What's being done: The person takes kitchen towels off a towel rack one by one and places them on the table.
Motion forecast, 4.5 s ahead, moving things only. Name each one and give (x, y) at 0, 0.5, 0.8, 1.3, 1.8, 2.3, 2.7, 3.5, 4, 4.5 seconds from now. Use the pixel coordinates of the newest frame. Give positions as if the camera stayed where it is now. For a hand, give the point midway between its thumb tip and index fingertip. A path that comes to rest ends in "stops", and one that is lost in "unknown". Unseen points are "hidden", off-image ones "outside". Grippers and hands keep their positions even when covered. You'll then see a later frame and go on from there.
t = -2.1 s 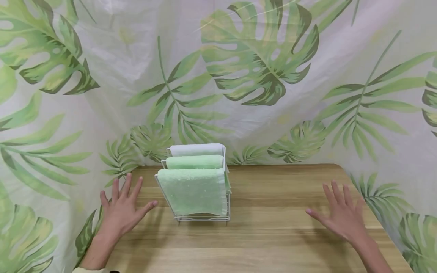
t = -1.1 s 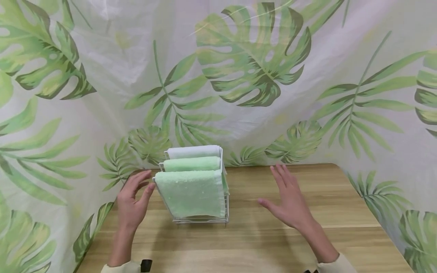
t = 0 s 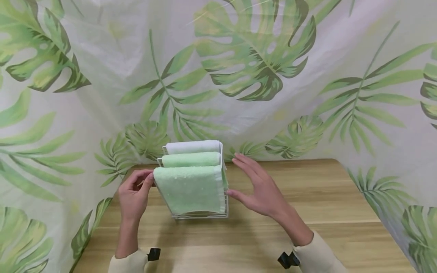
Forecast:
green towel with small dots: (192, 190) (192, 190) (192, 190) (192, 190) (192, 191) (192, 191) (192, 188) (188, 167) (190, 157) (222, 153)
right hand: (222, 175) (200, 167) (190, 167) (180, 168) (179, 173) (179, 172) (178, 168) (176, 141) (183, 126) (214, 123)

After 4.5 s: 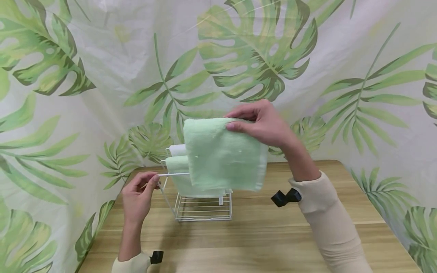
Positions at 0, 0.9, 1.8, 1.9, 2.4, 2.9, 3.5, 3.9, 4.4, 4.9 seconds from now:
green towel with small dots: (225, 154) (273, 162) (274, 200) (273, 204) (268, 223) (265, 237) (262, 227) (260, 223) stops
right hand: (217, 124) (271, 134) (264, 176) (263, 181) (258, 199) (253, 210) (250, 197) (245, 196) (244, 197) (241, 185)

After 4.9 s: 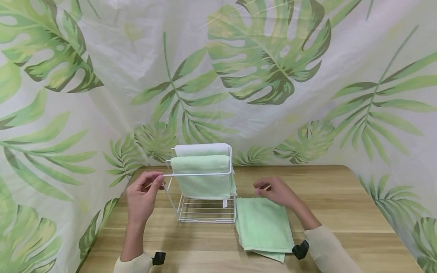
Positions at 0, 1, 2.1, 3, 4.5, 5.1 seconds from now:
pale green towel with tag: (203, 176) (203, 176) (203, 176) (204, 178) (196, 148) (209, 131)
right hand: (246, 188) (214, 154) (190, 159) (192, 161) (187, 126) (208, 105)

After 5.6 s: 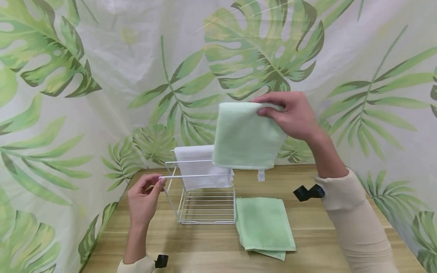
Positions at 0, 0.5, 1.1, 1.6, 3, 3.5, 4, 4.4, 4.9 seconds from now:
pale green towel with tag: (249, 136) (282, 143) (311, 173) (317, 201) (322, 236) (313, 231) (309, 222) (307, 222) (306, 219)
right hand: (246, 109) (284, 118) (308, 150) (311, 177) (312, 211) (299, 204) (293, 200) (292, 201) (289, 194)

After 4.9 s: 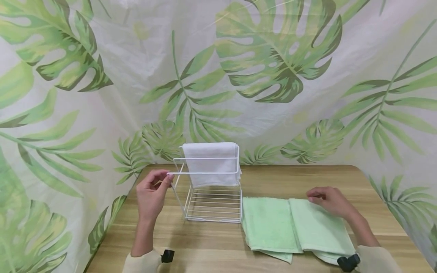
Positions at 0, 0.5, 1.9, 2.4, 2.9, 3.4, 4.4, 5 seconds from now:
white towel: (212, 164) (212, 164) (212, 164) (212, 164) (212, 164) (212, 166) (216, 155) (213, 140)
right hand: (298, 195) (280, 176) (222, 143) (206, 142) (199, 146) (201, 149) (205, 134) (205, 117)

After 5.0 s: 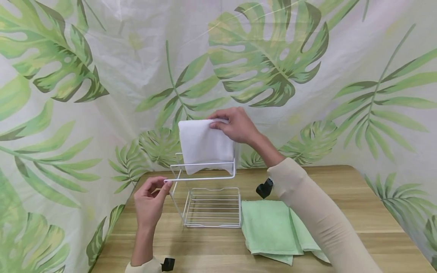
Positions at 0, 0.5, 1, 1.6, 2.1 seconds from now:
white towel: (208, 145) (209, 131) (222, 129) (255, 133) (285, 140)
right hand: (200, 123) (206, 106) (217, 102) (248, 106) (279, 113)

